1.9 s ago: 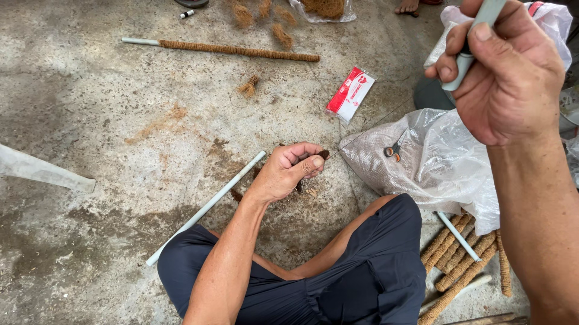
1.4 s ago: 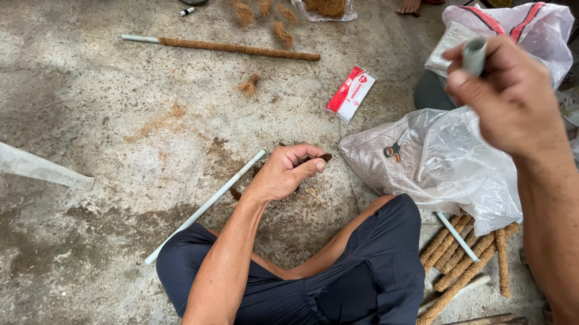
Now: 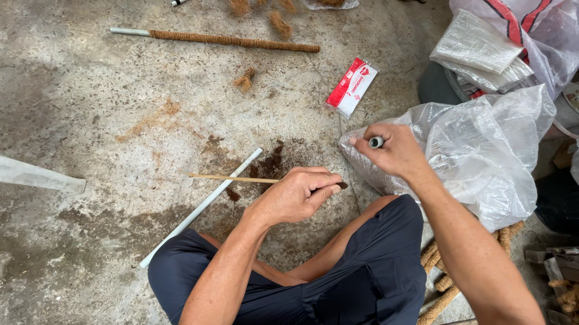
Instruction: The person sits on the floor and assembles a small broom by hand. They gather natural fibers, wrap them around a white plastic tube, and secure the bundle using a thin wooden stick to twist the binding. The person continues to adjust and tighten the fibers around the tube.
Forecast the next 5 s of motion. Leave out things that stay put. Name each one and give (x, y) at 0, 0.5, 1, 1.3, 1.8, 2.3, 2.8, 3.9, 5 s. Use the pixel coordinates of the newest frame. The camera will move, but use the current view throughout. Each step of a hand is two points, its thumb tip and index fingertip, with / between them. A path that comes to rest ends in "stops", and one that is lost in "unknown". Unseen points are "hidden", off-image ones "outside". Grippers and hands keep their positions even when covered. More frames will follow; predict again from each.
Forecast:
short pale plastic tube with black thread: (376, 143) (344, 219) (391, 182) (382, 158) (354, 210) (367, 200) (371, 166) (368, 169) (369, 213)
thin wooden stick wrapped with dark fibers: (269, 181) (238, 186) (243, 177) (265, 177) (251, 183) (243, 175) (264, 177) (262, 176) (243, 186)
left hand: (336, 191)/(344, 181) (311, 159)/(310, 149) (330, 185)/(333, 176) (340, 191)/(345, 182) (324, 169)/(325, 161) (326, 189)/(337, 176) (342, 186)/(341, 176) (337, 190)/(324, 192) (300, 149)/(298, 147)
right hand: (353, 142)/(367, 148) (320, 210)/(343, 220) (361, 162)/(387, 180) (355, 151)/(368, 160) (328, 200)/(347, 217) (348, 191)/(365, 195) (346, 167)/(354, 178) (346, 174)/(357, 174) (346, 202)/(353, 213)

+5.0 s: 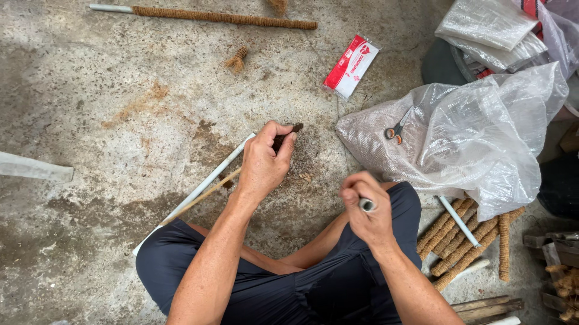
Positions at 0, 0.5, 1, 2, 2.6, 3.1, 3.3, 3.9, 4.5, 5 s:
short pale plastic tube with black thread: (366, 204) (322, 235) (369, 144) (330, 222) (358, 133) (337, 171) (330, 196) (333, 195) (348, 153) (320, 207)
thin wooden stick wrapped with dark fibers: (233, 175) (216, 172) (244, 162) (215, 170) (255, 166) (247, 176) (239, 176) (229, 166) (252, 168) (234, 174)
left hand: (294, 136)/(291, 133) (298, 150)/(297, 154) (326, 179)/(325, 177) (296, 147)/(296, 147) (330, 184)/(327, 184) (300, 145)/(297, 144) (299, 142)/(296, 140) (315, 163)/(312, 160) (320, 162)/(315, 149) (313, 159)/(312, 148)
right hand: (341, 193)/(349, 204) (312, 223)/(322, 230) (335, 131)/(359, 138) (313, 211)/(328, 218) (336, 126)/(354, 132) (320, 168)/(329, 180) (311, 193)/(322, 202) (322, 185)/(330, 187) (328, 154)/(340, 161) (314, 208)/(319, 204)

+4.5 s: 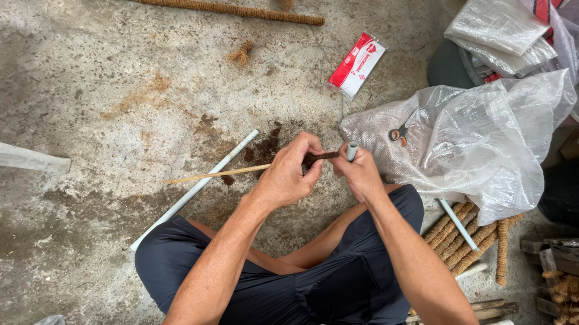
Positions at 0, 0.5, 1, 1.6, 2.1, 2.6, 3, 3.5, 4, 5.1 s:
short pale plastic tube with black thread: (351, 153) (321, 209) (368, 140) (322, 187) (360, 139) (362, 155) (351, 148) (353, 153) (355, 147) (346, 143)
thin wooden stick wrapped with dark fibers: (253, 168) (234, 173) (263, 168) (248, 175) (267, 172) (301, 158) (307, 163) (309, 164) (309, 153) (299, 152)
left hand: (323, 164)/(318, 150) (316, 160)/(315, 149) (332, 175)/(325, 162) (310, 150)/(301, 133) (325, 177)/(316, 159) (316, 146)/(301, 130) (317, 151)/(304, 132) (314, 149)/(312, 135) (316, 145)/(321, 143) (319, 159)/(312, 137)
right hand: (331, 154)/(343, 161) (316, 209)/(320, 206) (342, 147)/(360, 150) (319, 187)/(321, 180) (336, 157)/(354, 153) (336, 150)/(351, 161) (331, 152)/(325, 134) (332, 153)/(325, 144) (330, 145)/(326, 135) (320, 141)/(318, 132)

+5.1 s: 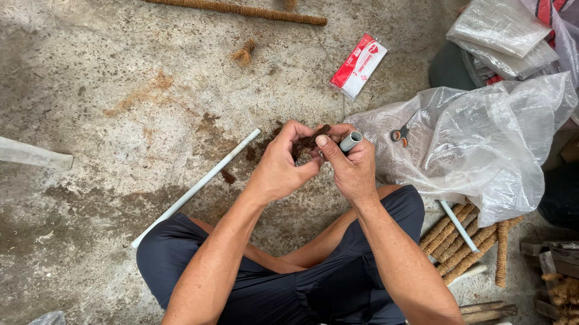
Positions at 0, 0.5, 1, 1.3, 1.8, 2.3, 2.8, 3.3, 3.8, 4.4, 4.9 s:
short pale plastic tube with black thread: (348, 144) (352, 143) (351, 143) (352, 144) (357, 144) (358, 147) (360, 164) (342, 176) (336, 209) (387, 129) (347, 177)
thin wooden stick wrapped with dark fibers: (301, 152) (296, 157) (291, 165) (291, 166) (293, 164) (301, 160) (284, 166) (262, 168) (227, 162) (262, 149) (249, 161)
left hand: (321, 159)/(315, 137) (322, 147)/(315, 137) (319, 147)/(310, 124) (318, 147)/(317, 130) (325, 145)/(325, 130) (324, 144)/(326, 136) (323, 140)/(323, 134) (319, 143)/(319, 134) (313, 146)/(315, 136) (336, 175)/(344, 169) (318, 150)/(318, 141)
right hand: (323, 141)/(320, 132) (327, 139)/(324, 130) (326, 139)/(324, 133) (327, 140)/(326, 134) (334, 138)/(336, 134) (336, 142)/(336, 137) (340, 158)/(346, 167) (324, 170)/(334, 177) (327, 195)/(335, 200) (355, 136)/(377, 141) (328, 176)/(336, 187)

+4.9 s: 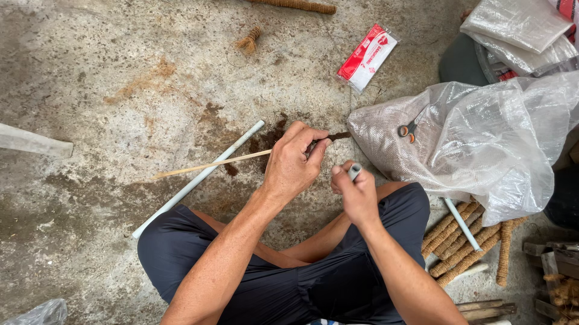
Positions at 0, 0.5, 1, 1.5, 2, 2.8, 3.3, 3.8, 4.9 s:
short pale plastic tube with black thread: (353, 174) (358, 185) (365, 150) (355, 160) (340, 189) (372, 140) (355, 155) (341, 201) (356, 147)
thin wooden stick wrapped with dark fibers: (254, 155) (241, 148) (279, 160) (278, 165) (267, 163) (254, 147) (280, 163) (256, 162) (264, 161)
left hand: (325, 146)/(326, 137) (332, 159)/(334, 158) (337, 164)/(338, 156) (334, 154)/(331, 148) (331, 148)/(332, 132) (332, 169)/(334, 165) (339, 161)/(336, 153) (318, 141)/(319, 134) (330, 164)/(331, 155)
right hand: (333, 172)/(341, 184) (348, 175)/(356, 176) (348, 156)/(357, 160) (341, 159)/(345, 163) (324, 177)/(336, 186) (346, 152)/(365, 151) (340, 158)/(341, 165) (321, 189)/(339, 198) (335, 149)/(345, 156)

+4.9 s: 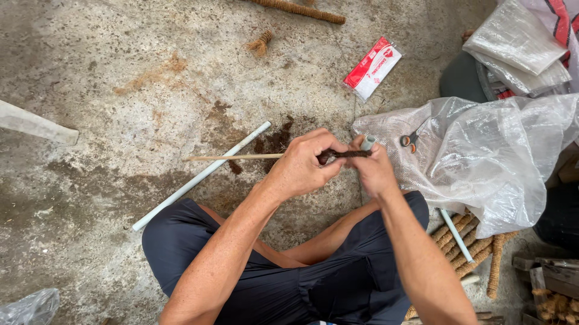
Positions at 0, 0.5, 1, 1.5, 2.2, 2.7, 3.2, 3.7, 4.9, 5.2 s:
short pale plastic tube with black thread: (365, 147) (344, 197) (389, 141) (349, 170) (327, 153) (329, 145) (314, 161) (305, 175) (332, 145) (334, 145)
thin wooden stick wrapped with dark fibers: (277, 156) (264, 160) (275, 153) (270, 160) (228, 147) (268, 161) (263, 163) (209, 157) (302, 153) (306, 154)
left hand: (342, 161)/(343, 153) (329, 146)/(329, 144) (345, 177)/(344, 176) (330, 154)/(321, 149) (290, 167)/(295, 173) (308, 150)/(305, 147) (298, 143)/(295, 141) (276, 166)/(290, 163) (296, 140)/(305, 141) (302, 144)/(307, 138)
right hand: (345, 149)/(355, 156) (331, 189)/(343, 191) (361, 148)/(379, 151) (332, 166)/(336, 174) (313, 156)/(322, 154) (313, 148)/(317, 154) (300, 159)/(309, 161) (297, 172)/(305, 171) (318, 150)/(313, 144) (323, 150)/(316, 145)

